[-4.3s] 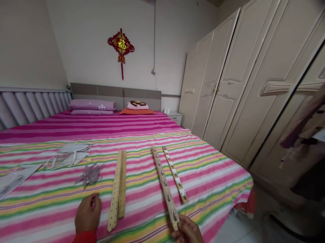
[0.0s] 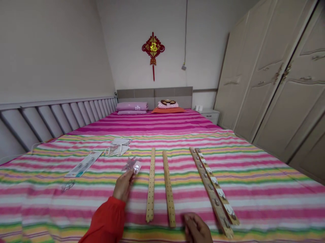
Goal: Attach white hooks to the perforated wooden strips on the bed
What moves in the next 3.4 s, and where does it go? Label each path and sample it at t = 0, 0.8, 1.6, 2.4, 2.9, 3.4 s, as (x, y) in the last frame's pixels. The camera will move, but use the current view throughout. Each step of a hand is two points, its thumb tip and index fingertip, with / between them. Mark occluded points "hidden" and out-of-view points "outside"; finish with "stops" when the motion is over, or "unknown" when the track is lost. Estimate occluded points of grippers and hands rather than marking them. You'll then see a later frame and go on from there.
clear adhesive hook: (137, 167) (174, 206) (173, 210) (172, 212) (173, 214) (175, 213)
left hand: (134, 168)/(136, 172) (175, 206)/(174, 209) (169, 208)/(172, 219) (173, 201)/(176, 216) (174, 202)/(175, 217) (177, 198)/(173, 212)
right hand: (186, 214)/(184, 220) (177, 200)/(177, 204) (174, 204)/(175, 206) (172, 203)/(176, 207) (176, 209)/(178, 219) (176, 215)/(177, 217)

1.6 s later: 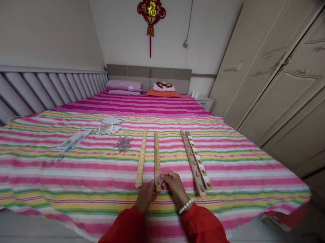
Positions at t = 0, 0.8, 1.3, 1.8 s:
left hand: (156, 178)/(158, 186) (160, 173)/(162, 184) (161, 174)/(161, 185) (164, 171)/(159, 181)
right hand: (160, 175)/(162, 176) (159, 174)/(162, 177) (162, 179)/(163, 186) (161, 183)/(163, 184)

